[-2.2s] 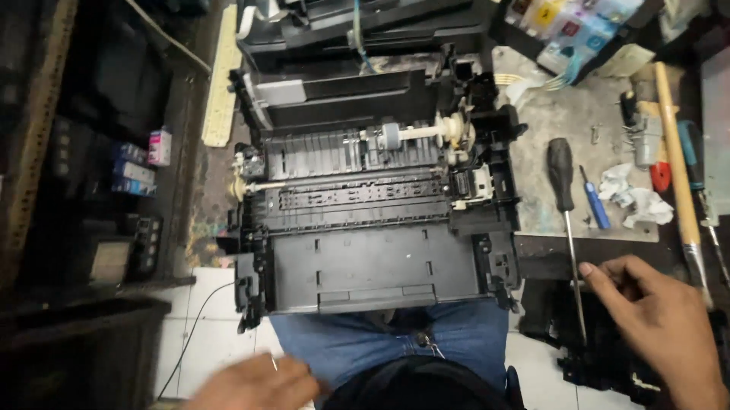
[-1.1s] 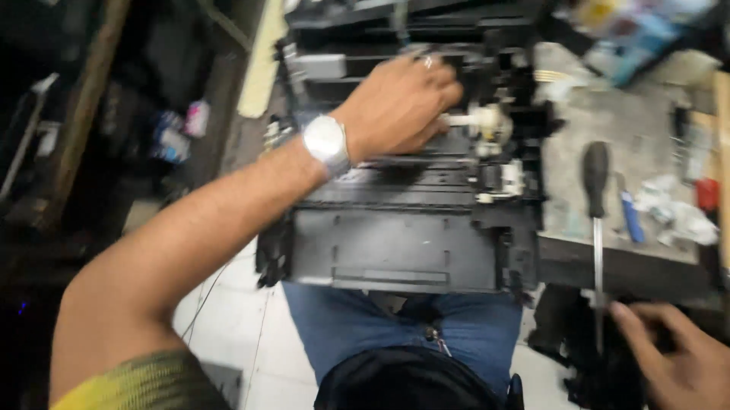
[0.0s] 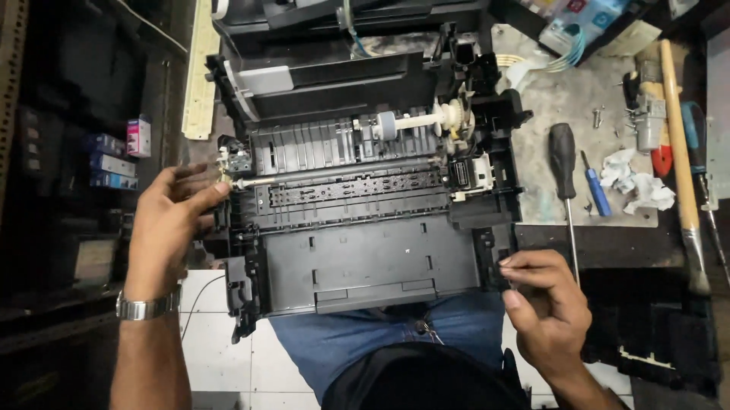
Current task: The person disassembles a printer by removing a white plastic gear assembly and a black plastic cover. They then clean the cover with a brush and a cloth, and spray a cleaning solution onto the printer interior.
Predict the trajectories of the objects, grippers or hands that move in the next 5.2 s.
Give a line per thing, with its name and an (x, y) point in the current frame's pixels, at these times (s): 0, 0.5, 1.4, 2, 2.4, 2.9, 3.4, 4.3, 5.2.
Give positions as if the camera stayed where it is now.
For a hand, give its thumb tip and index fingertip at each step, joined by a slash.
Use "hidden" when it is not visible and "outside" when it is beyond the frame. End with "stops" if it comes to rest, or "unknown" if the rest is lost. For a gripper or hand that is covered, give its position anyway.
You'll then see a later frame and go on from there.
left hand: (223, 191)/(211, 170) (220, 191)/(202, 169) (209, 181)/(205, 170) (217, 189)/(195, 167) (214, 185)/(192, 167) (211, 178)/(188, 163) (206, 174)/(186, 164) (208, 174)/(188, 165) (213, 179)/(193, 164)
right hand: (507, 297)/(508, 279) (501, 294)/(504, 277) (500, 288)/(504, 276) (509, 288)/(510, 279) (508, 285)/(508, 276) (509, 282)/(509, 271) (509, 276)/(509, 269) (511, 274)/(511, 267) (509, 282)/(512, 273)

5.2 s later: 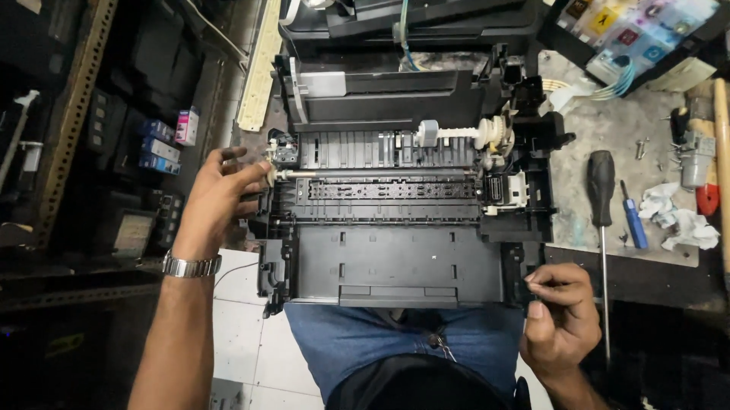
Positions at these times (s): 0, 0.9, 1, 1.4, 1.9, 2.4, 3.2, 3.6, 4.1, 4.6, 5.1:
black-handled long screwdriver: (602, 237) (602, 237) (602, 237) (602, 237) (602, 237) (602, 237) (640, 217) (630, 158) (506, 102) (485, 125) (476, 78)
black paper support plate with grey guide: (384, 97) (384, 97) (384, 97) (384, 97) (384, 97) (390, 86) (393, 73) (399, 73) stops
left hand: (264, 167)/(247, 152) (261, 167)/(241, 147) (263, 168)/(242, 148) (260, 172)/(243, 152) (400, 94)/(409, 32) (414, 96)/(407, 71) (417, 87)/(414, 61) (422, 83)/(418, 56) (420, 86)/(419, 58) (420, 86)/(419, 57) (415, 83)/(421, 56)
right hand: (535, 304)/(538, 297) (538, 299)/(539, 293) (540, 300)/(540, 294) (537, 303)/(540, 297) (595, 304)/(603, 293) (620, 289)/(627, 283) (646, 254)/(653, 247) (683, 148)/(654, 136) (455, 113)/(449, 111) (443, 136)/(437, 117) (437, 108)/(424, 94)

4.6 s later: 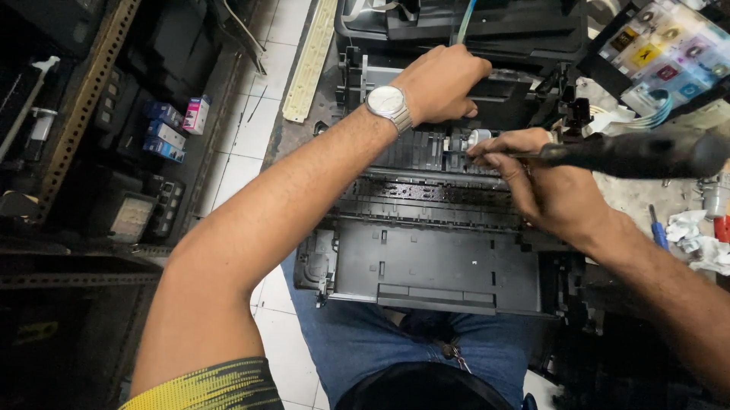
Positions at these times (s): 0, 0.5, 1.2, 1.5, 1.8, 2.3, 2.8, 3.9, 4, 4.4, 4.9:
black-handled long screwdriver: (545, 154) (541, 110) (497, 39) (507, 28) (506, 21) (479, 20) (486, 21) (482, 43) stops
black paper support plate with grey guide: (447, 97) (446, 97) (448, 88) (445, 97) (441, 100) (439, 98) (439, 99) (435, 110) stops
left hand: (466, 109)/(469, 83) (461, 106)/(471, 82) (456, 86)/(459, 80) (458, 106)/(457, 86) (451, 108)/(451, 95) (432, 110)/(424, 83) (417, 77)/(408, 65) (385, 128)/(405, 108) (357, 180)/(368, 149) (234, 292)/(224, 312) (257, 297)/(252, 297)
right hand: (498, 159)/(499, 141) (496, 132)/(485, 118) (477, 85)/(485, 87) (482, 67)/(496, 59) (479, 60)/(491, 57) (462, 68)/(479, 70) (468, 68)/(478, 76) (613, 66)/(620, 70) (668, 106)/(694, 126) (669, 339)/(673, 329) outside

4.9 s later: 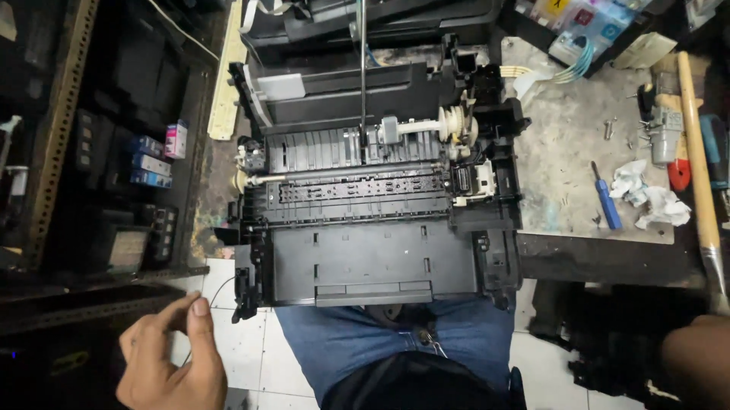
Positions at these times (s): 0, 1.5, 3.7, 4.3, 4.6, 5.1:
white gear assembly with grey roller: (423, 126) (423, 126) (441, 122) stops
metal tweezers: hidden outside hidden (533, 180) (525, 179) (529, 122)
left hand: (199, 307)/(194, 308) (415, 194)/(434, 159) (430, 132)/(429, 116) (433, 129)/(432, 116) (430, 128)/(428, 117) (428, 128)/(426, 117)
right hand: (693, 401)/(693, 389) (557, 299)/(560, 291) unknown

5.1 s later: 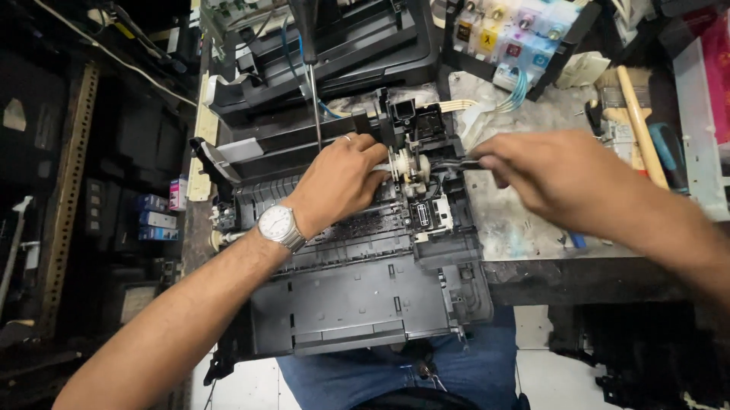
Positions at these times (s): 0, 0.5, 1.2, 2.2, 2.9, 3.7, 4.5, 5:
white gear assembly with grey roller: (391, 166) (389, 164) (391, 164) (390, 166) (380, 170) (378, 171) (377, 170) (363, 169)
metal tweezers: (462, 163) (441, 156) hidden hidden hidden (421, 182) (418, 170) (410, 170)
left hand: (380, 173)/(377, 163) (378, 174)/(376, 164) (378, 178)/(376, 166) (379, 176)/(377, 167) (372, 177)/(374, 169) (373, 175)/(369, 170) (371, 172)/(368, 166) (366, 175)/(355, 165)
right hand: (494, 164)/(482, 156) (463, 155)/(471, 150) (460, 158)/(458, 150) (445, 165)/(445, 160) (460, 160)/(460, 155) (456, 200)/(456, 191) (431, 171)/(443, 170) (429, 189)/(424, 174)

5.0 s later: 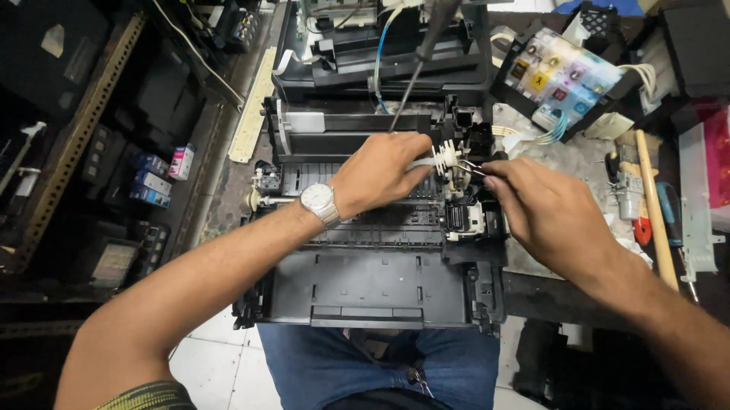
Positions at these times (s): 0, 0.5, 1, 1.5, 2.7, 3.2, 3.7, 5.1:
white gear assembly with grey roller: (431, 162) (436, 165) (425, 166) (410, 162) (467, 202) (468, 220) (466, 227) (472, 235)
metal tweezers: (477, 169) (490, 177) (560, 192) (555, 226) hidden (550, 224) stops
left hand: (425, 171)/(419, 159) (436, 177)/(428, 149) (425, 189)/(434, 150) (395, 152)/(387, 113) (442, 220)/(439, 170) (442, 238)/(421, 199) (434, 248)/(437, 193) (435, 244)/(464, 195)
right hand: (493, 186)/(491, 172) (506, 199)/(497, 175) (548, 220)/(546, 194) (559, 239)/(565, 234) (464, 258)/(499, 219) (487, 268)/(521, 239) (485, 264)/(516, 237) (495, 281)/(516, 249)

